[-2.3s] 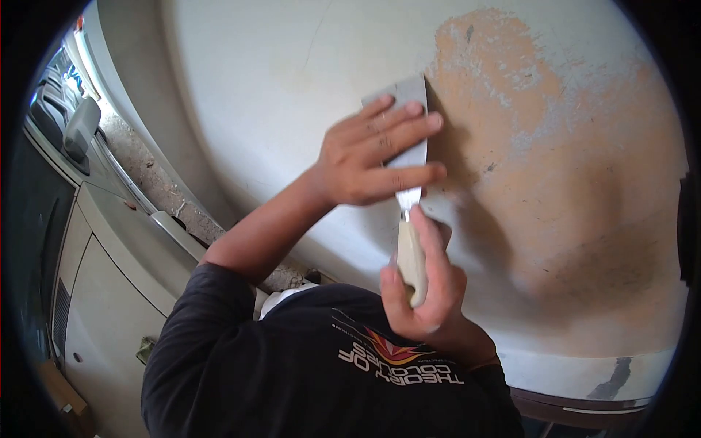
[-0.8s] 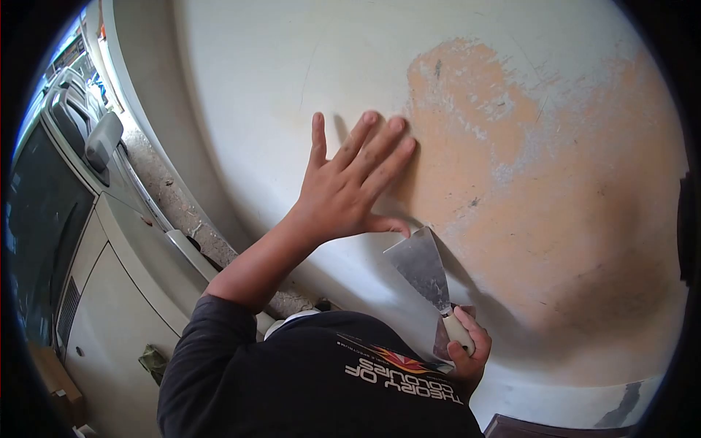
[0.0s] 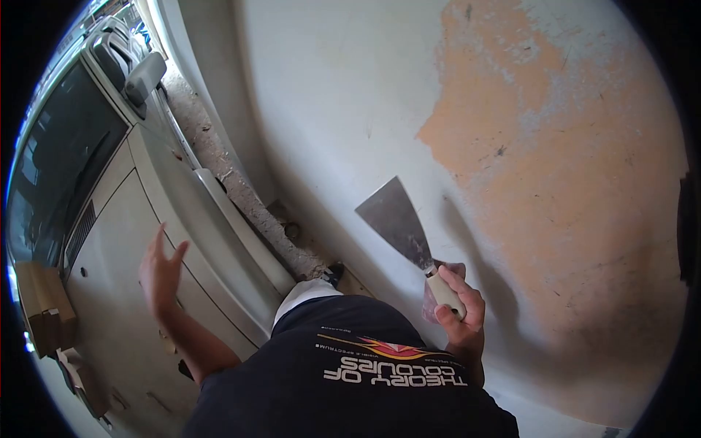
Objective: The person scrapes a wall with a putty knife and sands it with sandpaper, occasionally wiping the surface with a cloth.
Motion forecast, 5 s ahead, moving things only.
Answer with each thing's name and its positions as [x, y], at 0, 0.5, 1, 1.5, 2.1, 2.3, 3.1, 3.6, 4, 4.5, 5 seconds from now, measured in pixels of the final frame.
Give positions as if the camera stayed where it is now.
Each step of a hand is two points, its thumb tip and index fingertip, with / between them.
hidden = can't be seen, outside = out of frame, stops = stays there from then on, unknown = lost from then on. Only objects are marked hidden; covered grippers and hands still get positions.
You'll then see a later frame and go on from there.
putty knife with cream handle: [418, 254] [395, 222] [402, 186] [407, 178] [410, 178] [409, 185] [407, 189] [408, 182] [412, 183] [403, 182] [379, 184]
reddish sandpaper piece: [440, 290] [426, 260] [413, 233] [420, 227] [425, 222] [421, 230] [416, 234] [419, 225] [425, 226] [417, 227] [386, 227]
left hand: [185, 245]/[162, 223] [411, 203]/[435, 194] [427, 170]/[433, 135] [433, 159]/[443, 143] [435, 152]/[444, 142] [436, 160]/[446, 150] [428, 165]/[439, 156] [429, 157]/[442, 148] [422, 146]/[440, 139] [392, 154]/[421, 135] [406, 152]/[418, 131]
right hand: [436, 308]/[440, 267] [384, 282]/[415, 237] [362, 264]/[378, 236] [371, 252]/[380, 237] [378, 248]/[382, 236] [375, 251]/[380, 238] [366, 255]/[376, 240] [373, 244]/[377, 231] [383, 251]/[386, 238] [366, 254]/[376, 239] [344, 246]/[353, 232]

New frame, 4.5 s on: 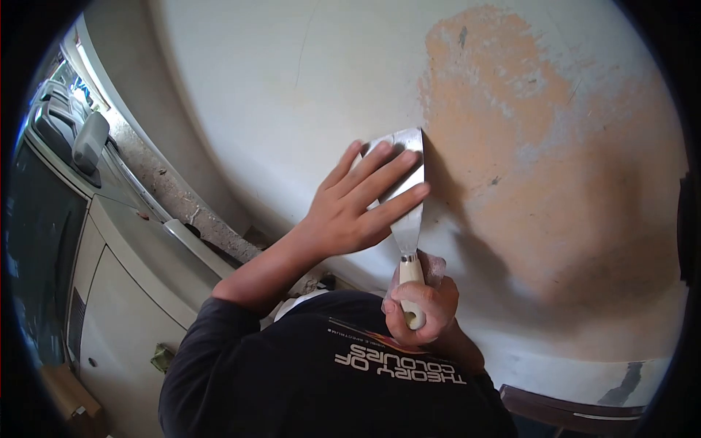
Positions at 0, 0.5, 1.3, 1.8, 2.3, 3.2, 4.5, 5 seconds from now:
putty knife with cream handle: [406, 232] [383, 239] [375, 239] [377, 232] [376, 227] [386, 237] [470, 334] [460, 329]
reddish sandpaper piece: [427, 270] [397, 275] [386, 275] [391, 268] [392, 264] [414, 265] [449, 294] [448, 359]
left hand: [386, 200]/[419, 182] [402, 197]/[412, 175] [403, 213]/[409, 210] [402, 205]/[405, 204] [401, 203]/[411, 200] [355, 254]/[363, 245] [439, 293]/[449, 283] [440, 353]/[445, 350]
right hand: [384, 305]/[393, 294] [361, 304]/[369, 293] [354, 309]/[361, 295] [360, 305]/[367, 292] [361, 299]/[366, 287] [396, 298]/[400, 274] [496, 353]/[493, 331] [455, 362]/[456, 355]

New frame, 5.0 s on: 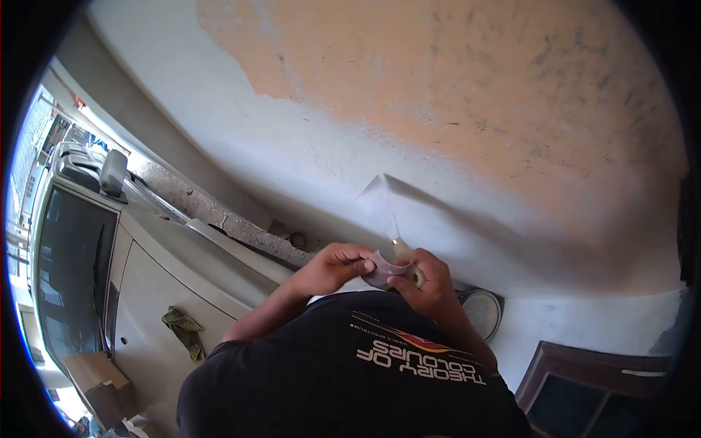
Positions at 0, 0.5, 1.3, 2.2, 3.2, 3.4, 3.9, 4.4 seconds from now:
putty knife with cream handle: [391, 232] [322, 221] [306, 187] [275, 187] [276, 179] [274, 180] [281, 193] [288, 178]
reddish sandpaper piece: [386, 272] [342, 244] [322, 202] [289, 200] [289, 194] [286, 196] [295, 207] [301, 197]
green cloth: [184, 331] [184, 331] [134, 348] [149, 367] [173, 369] [169, 362] [122, 352] [159, 361]
left hand: [369, 262]/[380, 261] [193, 244]/[175, 234] [120, 361]/[133, 363] [137, 370]/[147, 379] [152, 348]/[161, 372] [156, 350]/[147, 361] [110, 361]/[108, 360] [135, 333]/[141, 357]
right hand: [396, 276]/[398, 268] [352, 260]/[354, 248] [332, 215]/[330, 203] [295, 213]/[296, 202] [297, 208]/[298, 197] [294, 207]/[295, 196] [303, 218]/[304, 208] [308, 212]/[308, 200]

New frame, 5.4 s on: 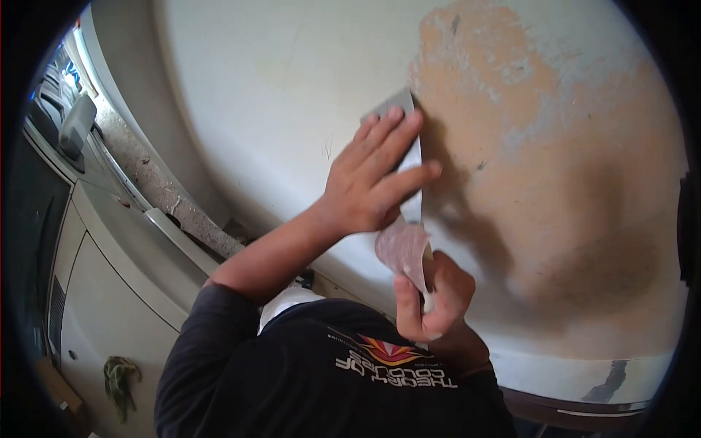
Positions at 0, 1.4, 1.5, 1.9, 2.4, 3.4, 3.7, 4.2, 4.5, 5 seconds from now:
putty knife with cream handle: [411, 208] [428, 204] [419, 184] [432, 180] [436, 182] [455, 169] [436, 178] [432, 142] [422, 129] [432, 154]
reddish sandpaper piece: [403, 247] [420, 253] [412, 232] [427, 230] [434, 232] [450, 228] [429, 230] [431, 195] [424, 182] [429, 210]
left hand: [422, 181]/[424, 156] [437, 166]/[443, 137] [429, 142]/[440, 114] [451, 148]/[448, 117] [455, 155]/[450, 115] [504, 154]/[492, 114] [478, 150]/[466, 130] [478, 121]/[448, 97] [470, 103]/[439, 86] [485, 145]/[453, 117]
right hand: [391, 277]/[405, 265] [405, 272]/[414, 261] [407, 263]/[412, 248] [416, 255]/[426, 243] [428, 258]/[434, 249] [447, 257]/[448, 245] [426, 265]/[432, 250] [438, 244]/[441, 242] [429, 225]/[433, 228] [416, 258]/[429, 236]

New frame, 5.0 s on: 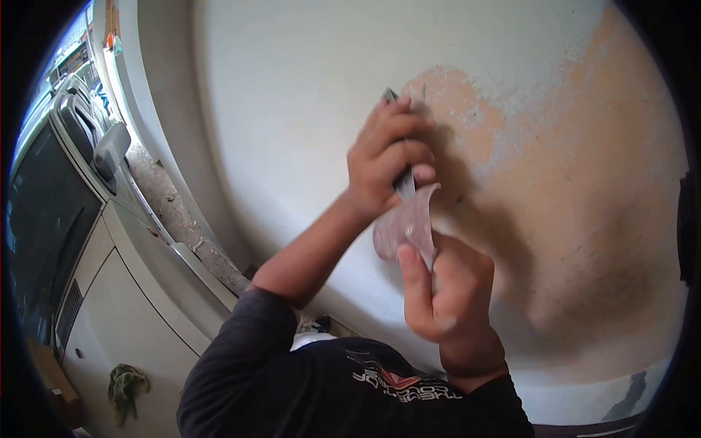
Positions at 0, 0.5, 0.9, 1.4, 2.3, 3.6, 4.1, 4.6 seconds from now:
putty knife with cream handle: [406, 188] [404, 198] [411, 203] [403, 200] [401, 229] [397, 234] stops
reddish sandpaper piece: [405, 228] [404, 235] [413, 240] [408, 236] [391, 268] [386, 272] stops
left hand: [447, 177]/[426, 160] [442, 184]/[423, 166] [446, 192]/[428, 174] [439, 187]/[420, 168] [431, 216]/[423, 203] [421, 209]/[413, 208] stops
right hand: [398, 264]/[407, 247] [399, 262]/[404, 250] [406, 266]/[411, 255] [401, 261]/[404, 248] [387, 295]/[389, 273] [380, 293]/[383, 275] stops

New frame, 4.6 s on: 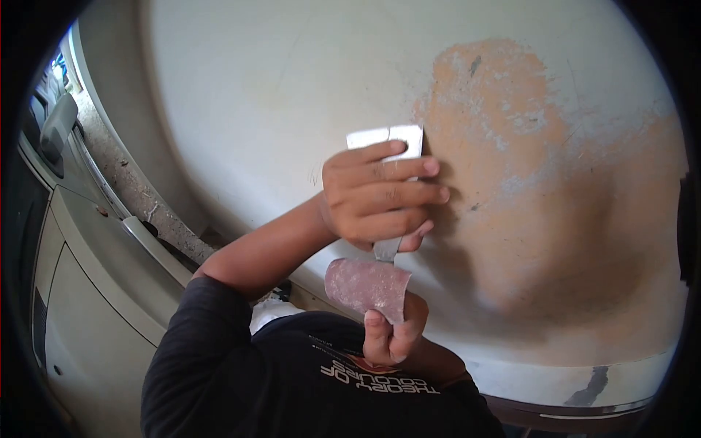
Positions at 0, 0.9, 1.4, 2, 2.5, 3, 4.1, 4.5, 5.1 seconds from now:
putty knife with cream handle: [387, 244] [388, 242] [394, 235] [365, 252] [353, 336] [346, 348] [317, 339] [320, 343] [383, 296]
reddish sandpaper piece: [368, 287] [370, 287] [377, 282] [369, 290] [408, 322] [382, 312] [350, 294] [360, 294] [337, 280]
left hand: [420, 213]/[410, 213] [422, 212]/[412, 212] [430, 202]/[421, 199] [394, 224]/[373, 222] [389, 347]/[381, 345] [362, 339]/[362, 338] [327, 326]/[334, 322] [361, 322]/[353, 313] [383, 321]/[366, 251]
right hand: [364, 309]/[367, 290] [376, 311]/[374, 288] [378, 307]/[385, 292] [375, 308]/[376, 296] [414, 329]/[422, 316] [462, 428]/[452, 435] outside [386, 427]/[410, 390] [398, 353]/[403, 337]

